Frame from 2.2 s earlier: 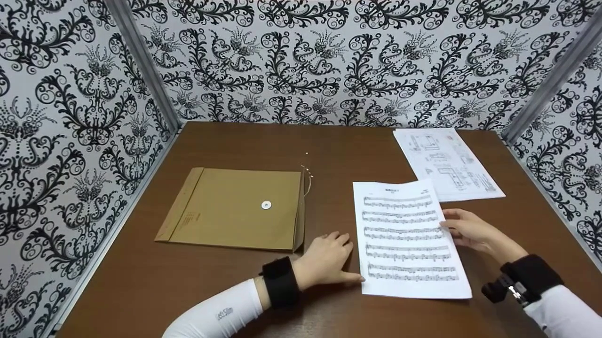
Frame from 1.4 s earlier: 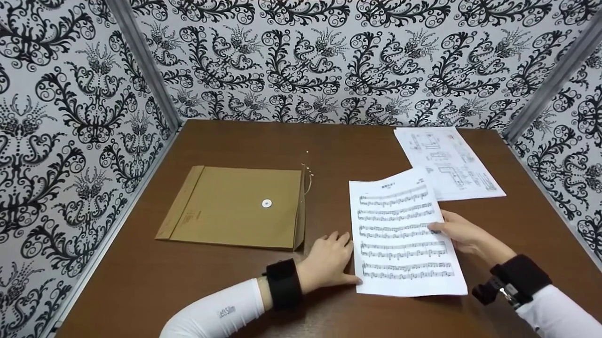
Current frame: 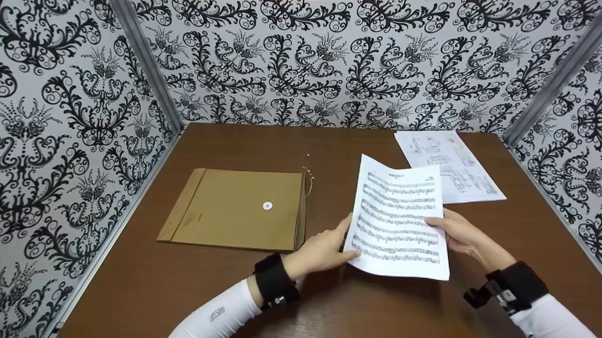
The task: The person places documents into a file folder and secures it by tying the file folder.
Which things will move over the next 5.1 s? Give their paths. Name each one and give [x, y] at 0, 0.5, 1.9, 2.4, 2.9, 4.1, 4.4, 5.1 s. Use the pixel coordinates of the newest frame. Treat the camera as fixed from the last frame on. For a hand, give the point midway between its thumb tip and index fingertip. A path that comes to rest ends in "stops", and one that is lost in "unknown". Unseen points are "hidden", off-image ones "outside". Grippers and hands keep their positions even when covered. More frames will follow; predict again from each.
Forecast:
sheet music pages: [399, 221] [386, 213] [358, 215] [357, 202] [348, 197] [343, 208] [345, 213] [347, 213]
left hand: [359, 235] [345, 216] [308, 217] [299, 197] [304, 198] [305, 204] stops
right hand: [420, 216] [409, 209] [413, 199] [414, 197] [407, 199] [405, 206] [398, 205] [386, 209]

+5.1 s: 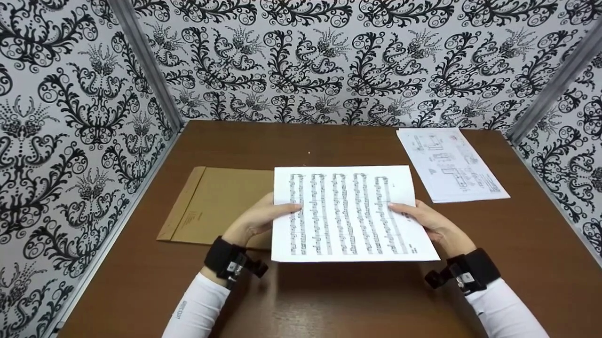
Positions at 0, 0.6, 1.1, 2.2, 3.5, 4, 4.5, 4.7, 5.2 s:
sheet music pages: [348, 212] [350, 211] [356, 204] [364, 204] [359, 200] stops
left hand: [307, 207] [299, 206] [291, 208] [312, 215] [299, 209] [295, 212] stops
right hand: [388, 209] [386, 208] [390, 199] [398, 193] [393, 195] [392, 195] [390, 197] stops

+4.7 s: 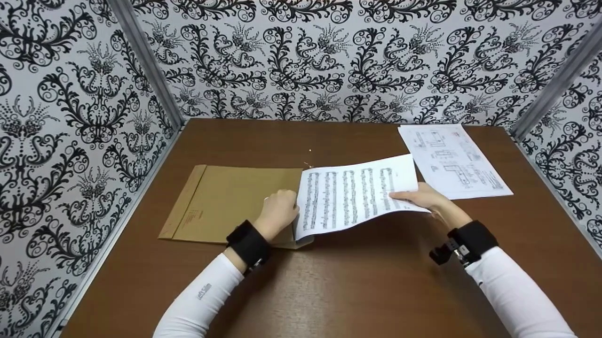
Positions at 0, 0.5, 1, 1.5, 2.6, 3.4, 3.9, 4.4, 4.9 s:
right hand: [391, 195] [391, 197] [385, 197] [378, 199] [384, 195] [391, 196] [389, 197] [390, 195] [393, 193]

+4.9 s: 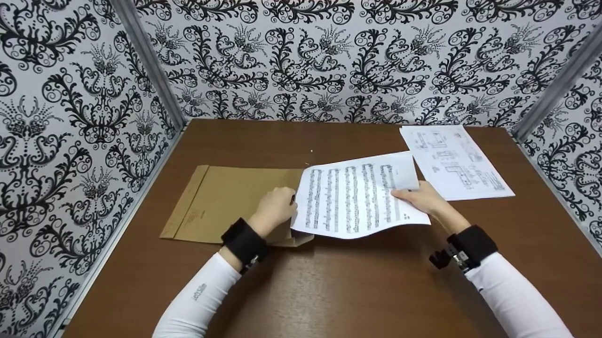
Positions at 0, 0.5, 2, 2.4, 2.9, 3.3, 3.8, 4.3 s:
sheet music pages: [358, 198] [357, 197] [317, 202] [313, 202] [315, 202] [314, 203] stops
right hand: [394, 193] [392, 194] [353, 198] [349, 196] [354, 194] [361, 192] [369, 199] [359, 201]

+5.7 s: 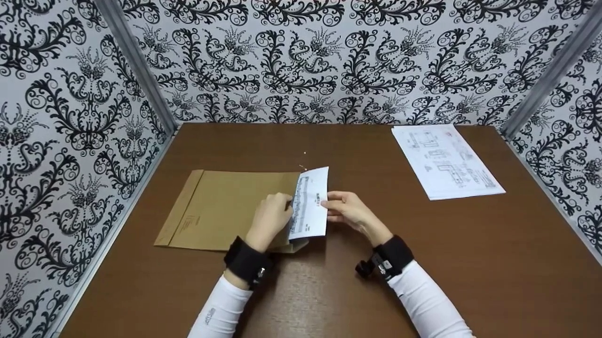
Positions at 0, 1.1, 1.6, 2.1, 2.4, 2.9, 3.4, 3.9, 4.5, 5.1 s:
sheet music pages: [307, 204] [308, 208] [305, 210] [301, 210] [299, 209] [295, 211] [290, 225] [289, 231] hidden hidden
right hand: [323, 204] [317, 211] [311, 214] [302, 214] [299, 211] [295, 213] [290, 211] [288, 210] [290, 228] [287, 225]

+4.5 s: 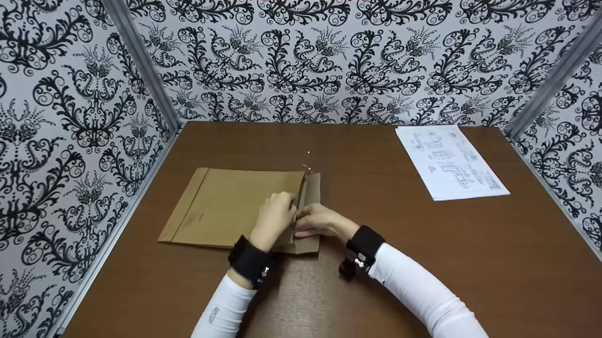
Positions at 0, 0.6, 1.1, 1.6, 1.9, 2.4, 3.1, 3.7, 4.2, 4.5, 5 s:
left hand: [294, 210] [294, 206] [295, 209] [296, 216] [299, 217] [300, 222] [319, 213] [334, 230] [340, 239] stops
right hand: [294, 227] [290, 224] [302, 219] [318, 216] [330, 212] [370, 201] [438, 188] [464, 191] [462, 194] [461, 197] [456, 205]

